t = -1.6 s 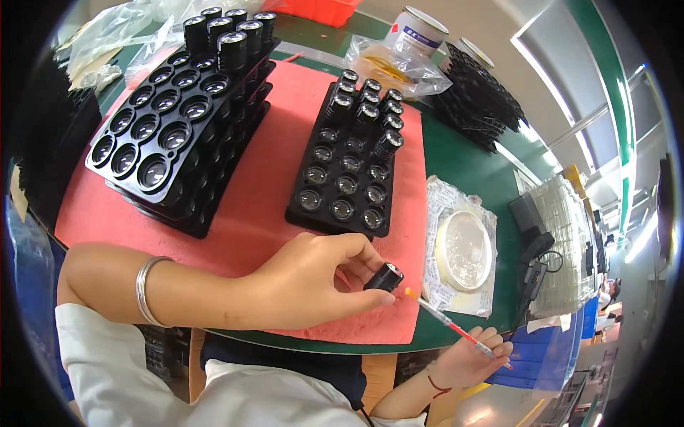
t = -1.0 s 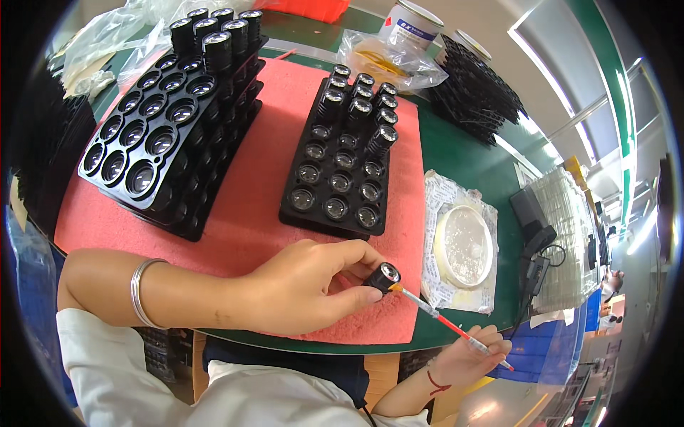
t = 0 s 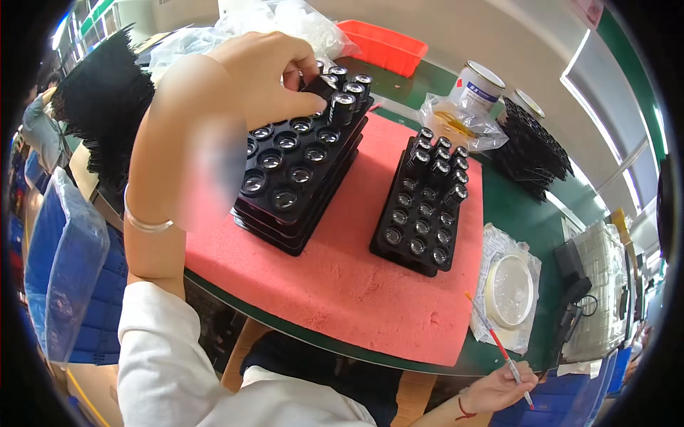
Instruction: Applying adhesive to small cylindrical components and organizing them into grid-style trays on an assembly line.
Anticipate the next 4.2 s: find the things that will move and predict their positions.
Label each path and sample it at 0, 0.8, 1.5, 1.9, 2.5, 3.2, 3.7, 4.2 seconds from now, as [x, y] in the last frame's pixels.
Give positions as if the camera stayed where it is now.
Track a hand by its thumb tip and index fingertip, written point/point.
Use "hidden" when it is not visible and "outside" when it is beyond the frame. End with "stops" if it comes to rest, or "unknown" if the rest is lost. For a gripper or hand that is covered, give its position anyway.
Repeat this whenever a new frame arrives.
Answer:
thin red and silver brush: [500, 347] [500, 348] [504, 348] [513, 353] [531, 360] [500, 368] [500, 366] [519, 347]
small black cylindrical component: [455, 196] [455, 196] [455, 196] [466, 190] [446, 331] [451, 315] [452, 313] [484, 327]
left hand: [313, 103]/[306, 76] [312, 106]/[307, 82] [458, 267]/[472, 218] [461, 234]/[478, 201] [432, 345]/[451, 314] [447, 336]/[451, 313] [446, 331]/[455, 310] [446, 348]/[486, 301]
right hand: [533, 383]/[517, 381] [533, 383]/[518, 380] [534, 386]/[521, 381] [540, 391]/[525, 385] [544, 389]/[532, 382] [543, 401]/[527, 396] [538, 398]/[524, 394] [545, 378]/[528, 374]

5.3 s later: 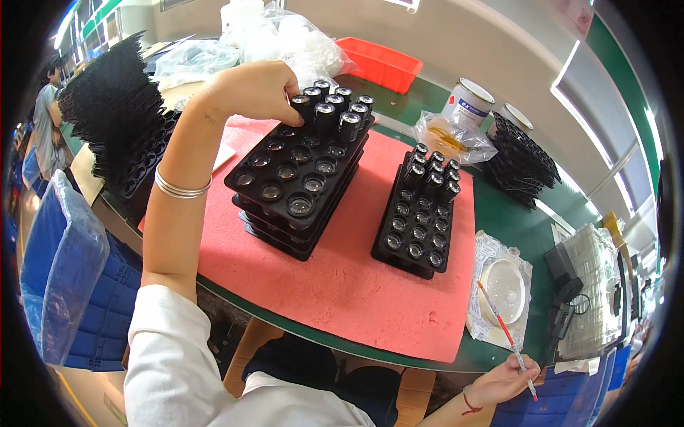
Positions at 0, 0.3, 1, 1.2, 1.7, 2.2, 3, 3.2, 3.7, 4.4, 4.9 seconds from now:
thin red and silver brush: [510, 338] [508, 337] [536, 332] [532, 325] [532, 329] [532, 332] [527, 360] [523, 362] [517, 359] [495, 367] [511, 340]
low black grid tray: [421, 217] [421, 217] [420, 215] [420, 214] [437, 222] stops
small black cylindrical component: [415, 176] [415, 176] [415, 176] [415, 176] [415, 176] [420, 176] [446, 321] [448, 318] [451, 313] [450, 310] [453, 317]
left hand: [289, 121]/[283, 103] [352, 102]/[353, 87] [414, 224]/[390, 175] [409, 225]/[397, 184] [415, 224]/[413, 183] [426, 208]/[427, 173] [437, 336]/[445, 312] [441, 334]/[446, 311] [448, 327]/[449, 307] [446, 321]/[454, 305] [447, 333]/[457, 311]
right hand: [539, 368]/[530, 369] [536, 371]/[522, 370] [523, 360]/[526, 342] [515, 354]/[514, 339] [516, 355]/[515, 341] [516, 356]/[518, 341] [537, 389]/[532, 375] [536, 387]/[526, 377] [549, 393]/[539, 387] [535, 402]/[522, 394] [537, 382]/[525, 372]

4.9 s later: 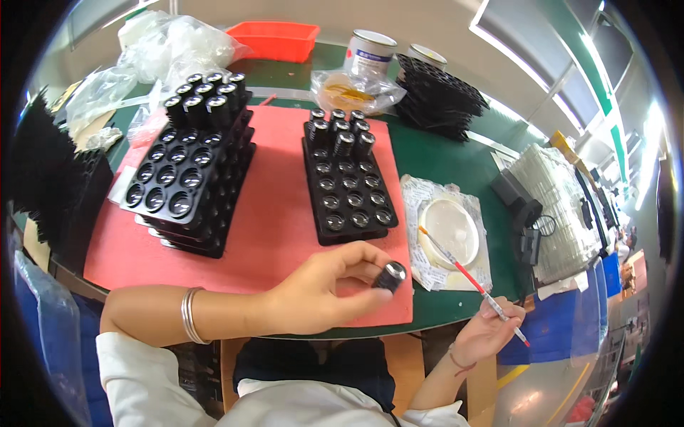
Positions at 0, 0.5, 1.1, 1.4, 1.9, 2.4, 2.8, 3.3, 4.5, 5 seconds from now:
thin red and silver brush: [476, 284] [476, 276] [476, 274] [476, 274] [475, 278] [472, 279] [504, 288] [499, 306] [481, 301] [477, 279]
small black cylindrical component: [389, 278] [204, 90] [209, 129] stops
small black cylindrical component: [343, 144] [343, 144] [343, 144] [343, 144] [343, 144] [345, 141] [394, 231] [403, 277] [405, 250] [424, 262]
left hand: [385, 298]/[392, 270] [219, 102]/[207, 71] [200, 143]/[191, 123] [203, 140]/[191, 117] [348, 225]/[346, 181] [359, 181]/[353, 145] [387, 258]/[392, 241] [399, 291]/[399, 269] [400, 246]/[406, 251] [418, 283]/[416, 267]
right hand: [521, 322]/[503, 314] [517, 308]/[498, 304] [517, 307]/[501, 301] [515, 308]/[500, 302] [511, 310]/[494, 303] [509, 311]/[490, 302] [529, 323]/[513, 313] [520, 327]/[507, 320] [528, 331]/[510, 324] [516, 309]/[498, 304]

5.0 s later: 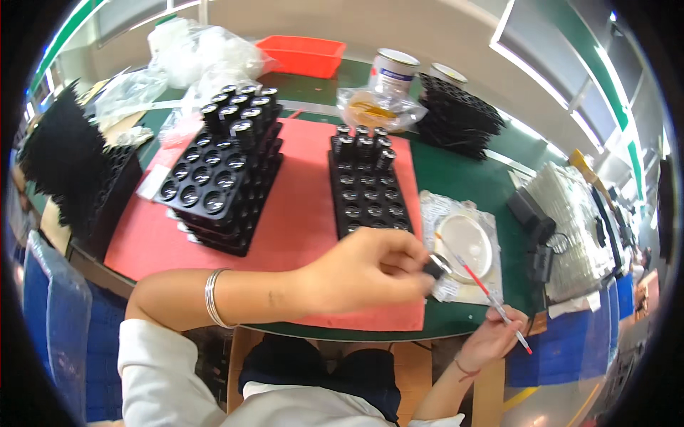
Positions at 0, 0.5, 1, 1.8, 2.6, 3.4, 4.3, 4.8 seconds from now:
thin red and silver brush: [486, 291] [488, 289] [489, 288] [489, 288] [487, 291] [512, 307] [494, 312] [489, 318]
small black cylindrical component: [434, 268] [228, 110] [220, 131] hidden [220, 132] stops
small black cylindrical component: [345, 146] [345, 146] [345, 146] [345, 146] [343, 146] [423, 269] [423, 265] [422, 261]
left hand: [427, 287]/[426, 273] [223, 126]/[208, 112] [210, 138]/[198, 125] [274, 135]/[254, 107] [371, 179]/[348, 142] [407, 276]/[418, 245] [422, 280]/[417, 261] [420, 276]/[422, 260]
right hand: [522, 322]/[506, 316] [523, 318]/[505, 315] [523, 316]/[509, 314] [522, 320]/[506, 317] [520, 320]/[502, 317] [536, 338]/[520, 331] [543, 346]/[525, 342] [536, 351]/[518, 344]

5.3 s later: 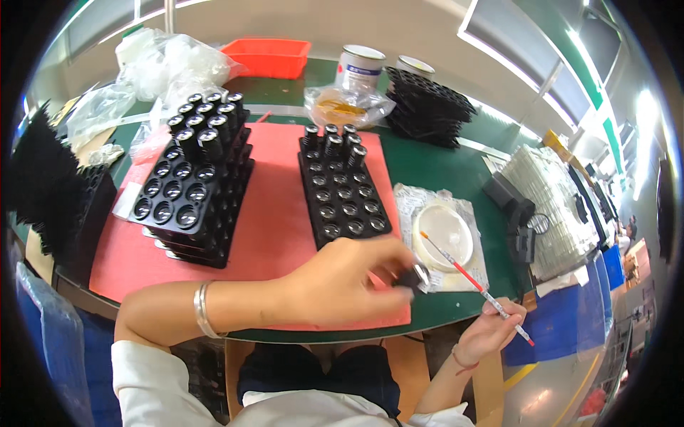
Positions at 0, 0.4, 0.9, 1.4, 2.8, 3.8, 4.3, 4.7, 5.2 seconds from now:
thin red and silver brush: [479, 286] [480, 280] [479, 279] [477, 278] [502, 302] [472, 307] [461, 309] [463, 304] [474, 283]
small black cylindrical component: [413, 278] [202, 143] [169, 141] stops
small black cylindrical component: [356, 157] [356, 157] [356, 157] [356, 157] [373, 276] [375, 258] [377, 260] [378, 264] [297, 170]
left hand: [401, 299]/[409, 269] [185, 166]/[191, 123] [163, 155]/[154, 139] [188, 121]/[179, 92] [365, 288]/[367, 262] [376, 274]/[374, 258] [377, 277]/[381, 259] [376, 277]/[386, 264] [282, 196]/[284, 155]
right hand: [525, 319]/[505, 312] [519, 306]/[499, 303] [518, 302]/[502, 301] [514, 304]/[498, 301] [527, 328]/[514, 320] [529, 339]/[509, 333] [515, 336]/[496, 334] [514, 330]/[493, 328] [510, 313]/[493, 308]

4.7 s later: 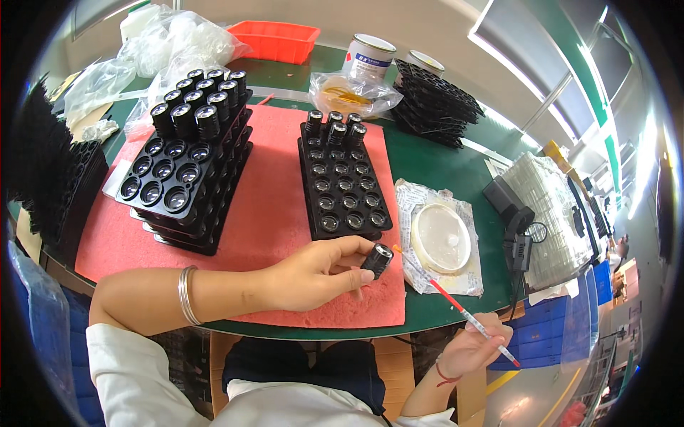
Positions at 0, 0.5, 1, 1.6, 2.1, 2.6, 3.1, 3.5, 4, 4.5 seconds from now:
thin red and silver brush: [457, 306] [469, 286] [466, 287] [465, 286] [464, 288] [464, 289] [490, 298] [490, 305] [480, 298] [449, 310]
small black cylindrical component: [376, 262] [304, 156] [200, 138] stops
small black cylindrical component: [337, 132] [337, 132] [337, 132] [337, 132] [337, 132] [339, 133] [374, 195] [352, 274] [357, 264] [356, 264]
left hand: [373, 275]/[384, 262] [284, 184]/[290, 139] [192, 154]/[181, 128] [228, 182]/[199, 157] [361, 197]/[354, 147] [362, 177]/[345, 135] [371, 212]/[356, 194] [348, 291]/[347, 264] [354, 274]/[360, 263] [354, 263]/[358, 262]
right hand: [507, 337]/[486, 333] [503, 319]/[486, 313] [501, 315]/[484, 311] [501, 317]/[480, 316] [496, 315]/[481, 309] [495, 315]/[478, 309] [516, 330]/[502, 321] [512, 328]/[500, 322] [532, 331]/[513, 327] [514, 345]/[493, 338]

